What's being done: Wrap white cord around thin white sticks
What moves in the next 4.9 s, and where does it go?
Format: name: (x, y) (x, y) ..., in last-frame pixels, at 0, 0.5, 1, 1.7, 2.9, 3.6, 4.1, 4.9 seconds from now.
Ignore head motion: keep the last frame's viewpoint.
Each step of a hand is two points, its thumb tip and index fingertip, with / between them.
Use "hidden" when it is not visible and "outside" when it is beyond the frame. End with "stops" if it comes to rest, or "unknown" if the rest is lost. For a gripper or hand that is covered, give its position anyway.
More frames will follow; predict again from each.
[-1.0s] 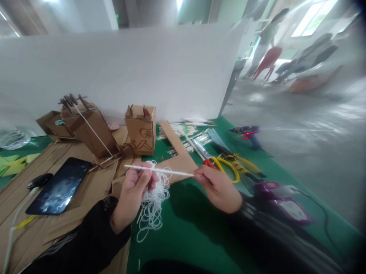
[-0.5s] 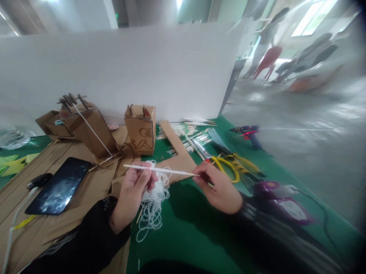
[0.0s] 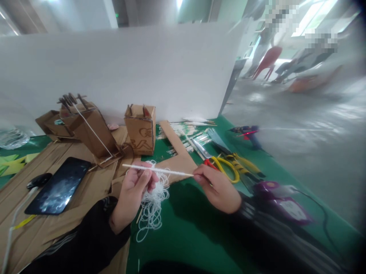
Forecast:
left hand: (149, 170)/(150, 167) (149, 170)/(150, 167) (149, 170)/(149, 167) (151, 172)/(151, 169) (155, 174)/(154, 172) stops
right hand: (196, 176)/(195, 180) (194, 178)/(193, 180) (195, 178)/(195, 175) (194, 179)/(193, 184) (192, 181)/(192, 184) (191, 182)/(191, 181) (191, 183)/(191, 186) (191, 184)/(192, 191)

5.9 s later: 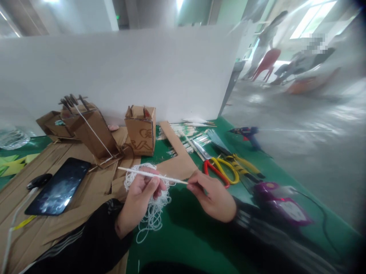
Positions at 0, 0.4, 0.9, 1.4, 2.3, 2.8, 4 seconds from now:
left hand: (158, 177)/(158, 175) (158, 178)/(158, 175) (158, 178)/(157, 176) (158, 178)/(158, 176) (159, 178)/(159, 177) (162, 180)/(161, 179) (163, 182)/(163, 182)

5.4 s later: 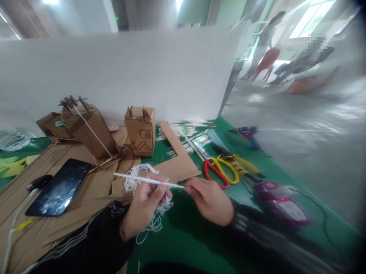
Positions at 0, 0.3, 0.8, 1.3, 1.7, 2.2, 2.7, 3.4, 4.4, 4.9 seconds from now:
thin stick wrapped in white cord: (152, 181) (152, 181) (152, 181) (151, 182) (151, 183) (151, 185) (151, 185) (150, 187) (169, 170) (178, 158)
tangled white cord: (157, 208) (157, 208) (158, 209) (159, 208) (160, 209) (161, 207) (164, 209) (165, 211) (164, 199) (164, 199)
left hand: (164, 184)/(164, 182) (164, 183)/(164, 182) (165, 184)/(165, 183) (165, 185)/(165, 184) (166, 186)/(165, 185) (168, 187)/(168, 186) (169, 188)/(168, 187) (172, 191)/(171, 190) (169, 222)/(170, 201) unknown
right hand: (187, 187)/(188, 193) (187, 188)/(187, 191) (185, 189)/(186, 194) (186, 189)/(184, 188) (185, 189)/(184, 189) (186, 190)/(185, 192) (186, 188)/(186, 193) (184, 191)/(182, 197) (184, 182)/(183, 187) (188, 173)/(186, 181)

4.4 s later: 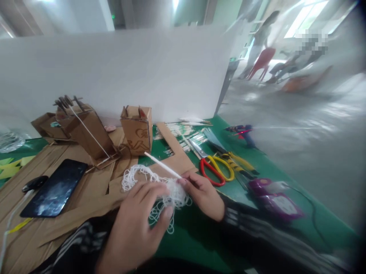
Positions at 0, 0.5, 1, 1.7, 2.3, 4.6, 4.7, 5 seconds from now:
thin stick wrapped in white cord: (166, 167) (175, 156) (174, 156) (162, 164) (164, 167) (162, 168) (162, 167) (166, 167)
tangled white cord: (163, 196) (163, 196) (163, 196) (156, 188) (150, 196) (152, 193) (152, 193) (164, 196)
right hand: (180, 179)/(180, 184) (185, 171)/(183, 178) (183, 173)/(183, 179) (172, 178)/(172, 183) (172, 183)/(172, 191) (172, 180)/(174, 187) (172, 181)/(173, 187) (177, 179)/(176, 186)

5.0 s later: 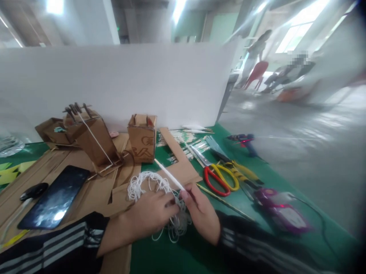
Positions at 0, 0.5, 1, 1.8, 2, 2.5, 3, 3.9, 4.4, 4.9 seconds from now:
thin stick wrapped in white cord: (171, 177) (178, 165) (192, 156) (178, 165) (183, 161) (178, 165) (204, 155) (184, 165) (177, 168) (186, 160)
tangled white cord: (169, 207) (177, 208) (183, 216) (179, 212) (181, 209) (179, 211) (184, 211) (183, 213) (180, 215) (180, 219)
left hand: (171, 215)/(176, 211) (177, 215)/(177, 215) (169, 218)/(164, 222) (172, 210)/(180, 208) (168, 207)/(176, 209) (166, 209)/(178, 204) (166, 209)/(170, 214) (176, 211)/(179, 211) (178, 206)/(176, 205) (185, 207)/(180, 207)
right hand: (183, 190)/(182, 196) (187, 184)/(185, 189) (199, 174)/(198, 178) (185, 183)/(184, 189) (190, 180)/(189, 188) (186, 185)/(184, 189) (205, 175)/(203, 178) (193, 184)/(191, 188) (187, 186)/(185, 192) (192, 181)/(191, 186)

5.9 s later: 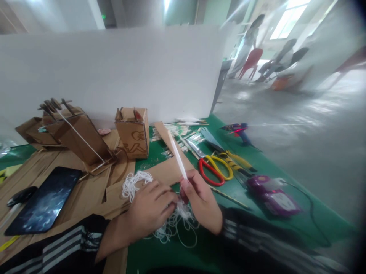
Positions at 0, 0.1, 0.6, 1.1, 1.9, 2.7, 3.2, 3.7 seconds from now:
thin stick wrapped in white cord: (178, 158) (176, 158) (174, 160) (172, 162) (168, 167) (174, 163) (177, 160) (175, 161)
tangled white cord: (174, 216) (175, 216) (177, 215) (176, 215) (178, 216) (172, 213) (171, 212) (167, 208)
left hand: (174, 202)/(176, 201) (174, 202)/(176, 204) (172, 206)/(174, 209) (170, 202)/(172, 207) (170, 212)/(170, 216) (170, 202)/(173, 199) (165, 199)/(166, 200) (166, 187)/(167, 186)
right hand: (184, 179)/(181, 184) (183, 179)/(181, 184) (182, 179)/(181, 183) (181, 183)/(181, 187) (178, 194)/(179, 191) (182, 192)/(183, 187) (183, 189)/(185, 185) (180, 187)/(181, 185)

